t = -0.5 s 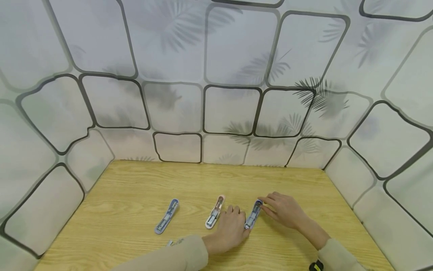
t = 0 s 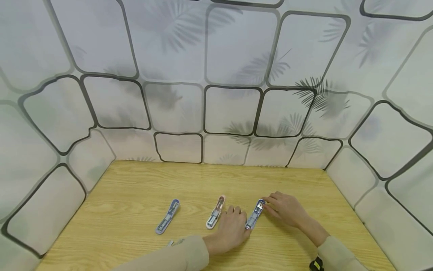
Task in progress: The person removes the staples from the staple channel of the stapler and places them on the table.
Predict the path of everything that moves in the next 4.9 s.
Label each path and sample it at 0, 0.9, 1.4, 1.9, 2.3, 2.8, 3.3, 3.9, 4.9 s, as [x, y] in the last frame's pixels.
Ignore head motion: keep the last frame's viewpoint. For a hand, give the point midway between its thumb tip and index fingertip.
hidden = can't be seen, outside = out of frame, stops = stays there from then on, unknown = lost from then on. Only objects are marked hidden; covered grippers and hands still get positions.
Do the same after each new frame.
small strip of staples: hidden hidden hidden hidden hidden hidden [257, 220] [259, 233] [258, 237]
right hand: [263, 203] [260, 208] [254, 219] [252, 220] [251, 221] [252, 222] [258, 218] [260, 229] [263, 227]

